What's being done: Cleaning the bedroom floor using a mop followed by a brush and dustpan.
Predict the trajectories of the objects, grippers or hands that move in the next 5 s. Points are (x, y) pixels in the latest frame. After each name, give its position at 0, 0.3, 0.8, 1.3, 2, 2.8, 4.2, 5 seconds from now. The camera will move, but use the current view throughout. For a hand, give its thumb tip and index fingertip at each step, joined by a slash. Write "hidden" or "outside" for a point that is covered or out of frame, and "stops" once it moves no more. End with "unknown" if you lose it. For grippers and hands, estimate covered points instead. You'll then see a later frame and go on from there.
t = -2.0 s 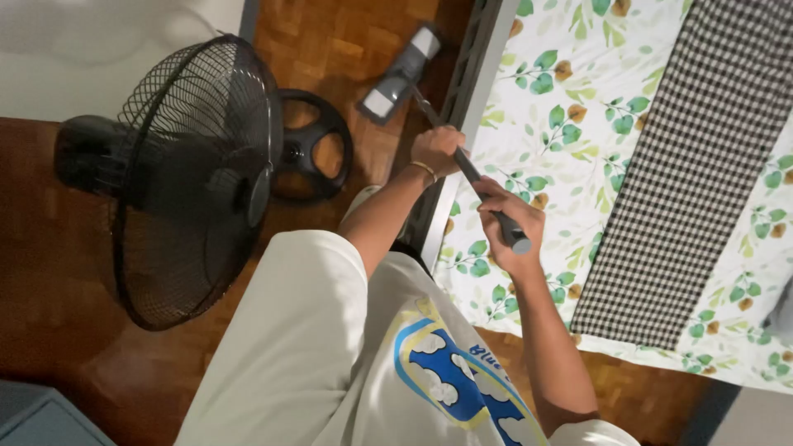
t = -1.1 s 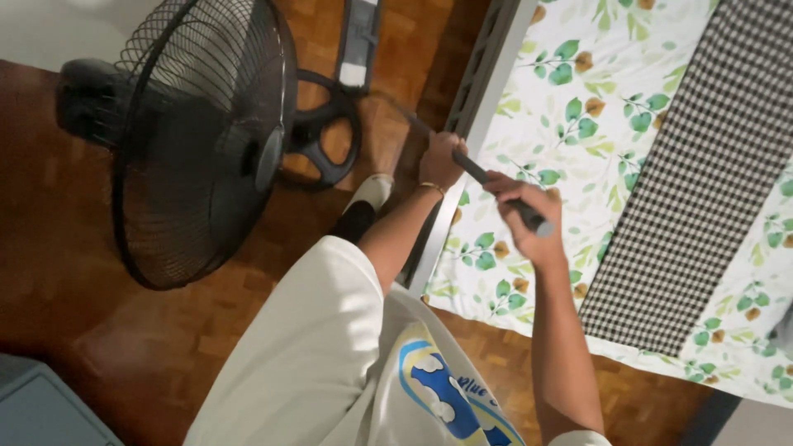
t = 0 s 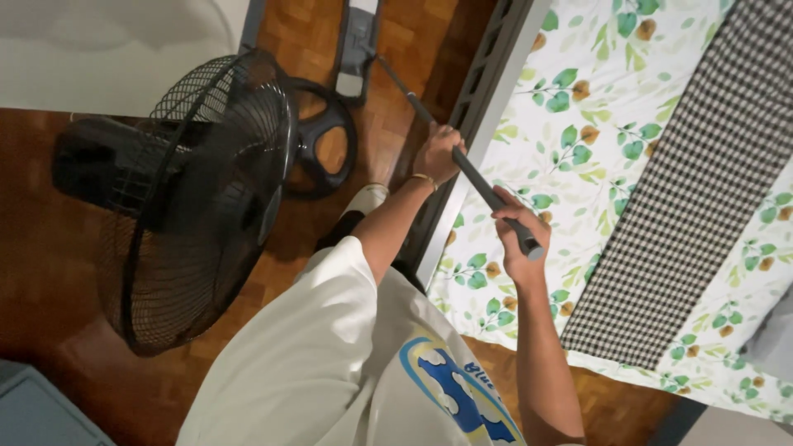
grey flat mop: (423, 111) (422, 112) (419, 105) (409, 79) (403, 48) (403, 18) outside (430, 33)
left hand: (461, 144)/(453, 150) (462, 143)/(452, 148) (464, 126)/(455, 129) (463, 91)/(455, 106) (459, 59)/(453, 76) (463, 28)/(458, 50) (471, 20)/(463, 21) (475, 80)/(468, 80)
right hand: (498, 222)/(491, 219) (499, 222)/(493, 218) (521, 210)/(514, 206) (518, 154)/(512, 153) (529, 96)/(524, 97) (541, 31)/(539, 44) outside (575, 46)/(557, 85)

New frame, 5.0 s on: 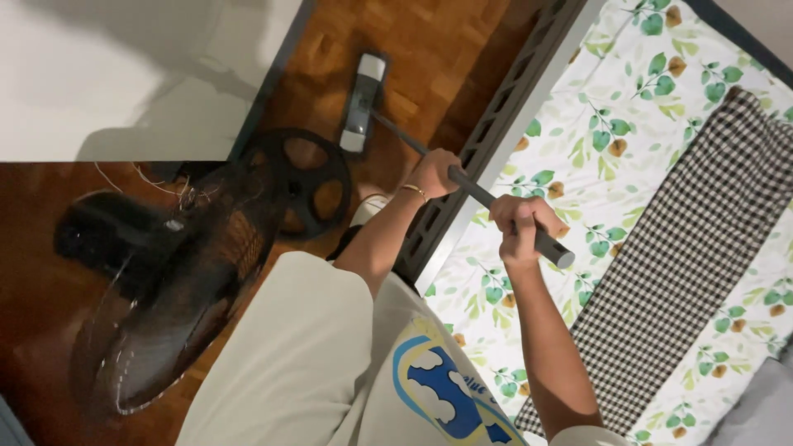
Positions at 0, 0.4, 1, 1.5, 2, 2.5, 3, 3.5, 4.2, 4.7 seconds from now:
grey flat mop: (419, 147) (437, 190) (448, 222) (418, 223) (400, 277) (374, 295) (336, 282) (358, 277) (391, 347) (370, 361)
left hand: (459, 180)/(453, 179) (469, 207)/(462, 212) (477, 246)/(469, 245) (455, 248)/(447, 248) (437, 280)/(431, 277) (415, 286)/(412, 288) (388, 277)/(383, 283) (409, 294)/(399, 291) (423, 347)/(416, 341) (409, 357)/(403, 348)
right hand: (525, 203)/(511, 227) (530, 266)/(515, 288) (525, 313)/(514, 327) (467, 332)/(465, 339) (441, 399)/(443, 402) (396, 423)/(404, 429) (353, 410)/(367, 404) (382, 394)/(382, 405) outside outside

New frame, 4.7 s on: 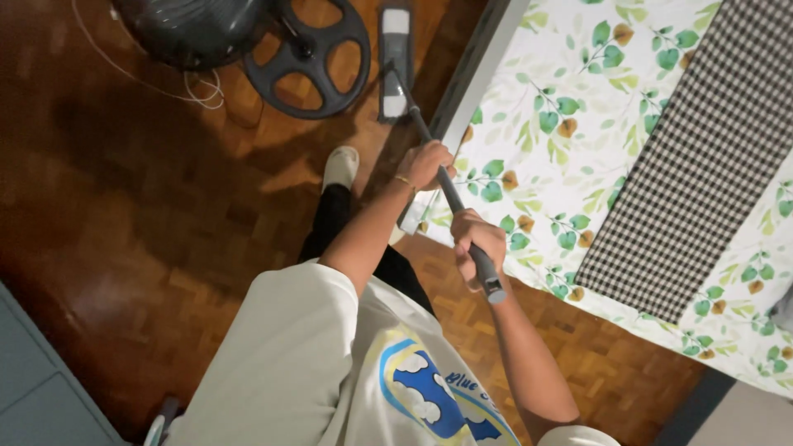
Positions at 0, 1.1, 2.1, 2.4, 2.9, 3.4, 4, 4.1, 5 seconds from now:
grey flat mop: (423, 130) (395, 193) (360, 238) (312, 259) (246, 282) (281, 301) (323, 279) (312, 267) (148, 258)
left hand: (459, 172)/(450, 168) (440, 212)/(424, 211) (415, 240)/(410, 231) (376, 250)/(367, 250) (323, 247)/(322, 247) (360, 268)/(357, 267) (391, 268)/(389, 264) (372, 262)/(371, 258) (228, 244)/(222, 232)
right hand: (454, 245)/(460, 253) (375, 314)/(396, 305) (416, 365)/(427, 368) (337, 392)/(357, 384) outside/(283, 423) outside/(324, 444) (422, 360)/(420, 353) (411, 336)/(408, 328) (205, 318)/(208, 303)

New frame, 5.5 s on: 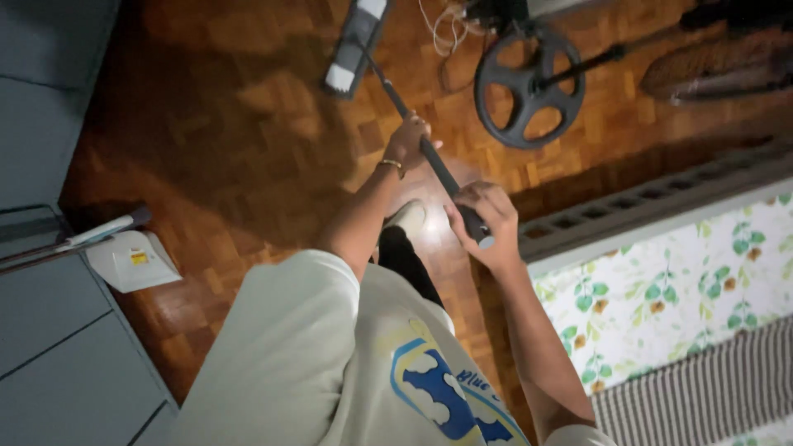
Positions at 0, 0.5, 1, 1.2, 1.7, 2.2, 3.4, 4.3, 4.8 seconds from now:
grey flat mop: (400, 107) (405, 86) (412, 33) (384, 11) outside outside outside outside outside
left hand: (443, 146)/(426, 141) (442, 124)/(433, 123) (469, 81)/(465, 75) (439, 66)/(430, 56) outside outside outside outside outside
right hand: (448, 207)/(451, 196) (480, 162)/(478, 191) (580, 74)/(569, 98) (518, 35)/(508, 68) outside outside outside outside outside

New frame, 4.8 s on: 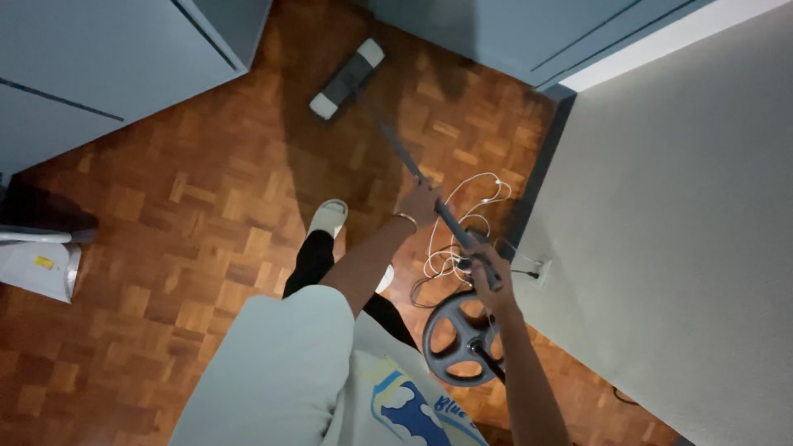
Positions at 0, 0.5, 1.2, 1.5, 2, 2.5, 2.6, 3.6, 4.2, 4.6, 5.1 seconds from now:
grey flat mop: (409, 161) (381, 113) (354, 73) (380, 108) (451, 172) (514, 212) (517, 207) (543, 129) (513, 187) (503, 217) (499, 159)
left hand: (437, 211)/(437, 198) (415, 165)/(413, 155) (382, 127)/(389, 105) (403, 162)/(406, 149) (454, 217)/(456, 209) (493, 259)/(505, 247) (493, 258)/(505, 248) (501, 180)/(501, 167) (469, 230)/(475, 217) (462, 256)/(463, 253) (469, 203)/(467, 200)
right hand: (479, 264)/(468, 255) (443, 207)/(437, 195) (409, 162)/(403, 153) (430, 200)/(426, 189) (494, 277)/(489, 266) (536, 319)/(531, 312) (536, 318)/(532, 312) (480, 195)/(507, 177) (434, 244)/(459, 236) (444, 295)/(453, 284) (446, 224)/(461, 218)

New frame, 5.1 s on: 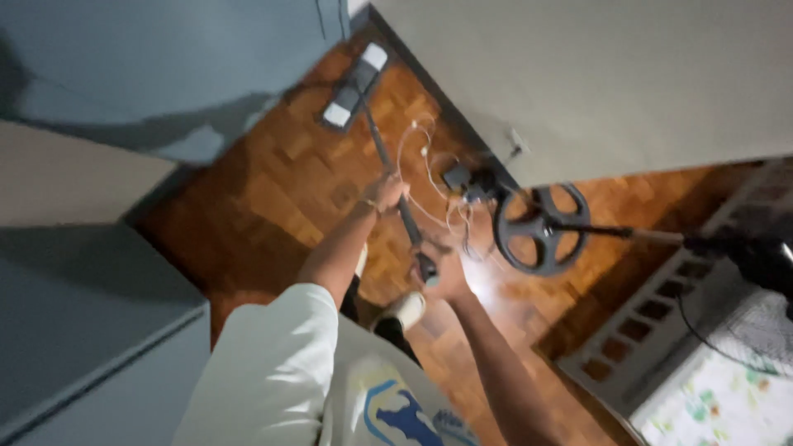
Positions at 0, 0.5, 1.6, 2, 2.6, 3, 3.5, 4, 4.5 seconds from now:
grey flat mop: (384, 159) (366, 124) (366, 239) (340, 275) (322, 346) (347, 383) (342, 426) outside outside
left hand: (413, 188)/(410, 186) (389, 168)/(389, 170) (402, 250)/(400, 254) (379, 263)/(370, 263) (369, 322)/(368, 331) (393, 349)/(387, 350) (379, 375)/(376, 375) (360, 404)/(364, 414) outside
right hand: (411, 272)/(413, 254) (388, 247)/(407, 219) (444, 329)/(440, 323) (416, 357)/(405, 354) (415, 426)/(408, 417) outside/(441, 444) outside outside outside

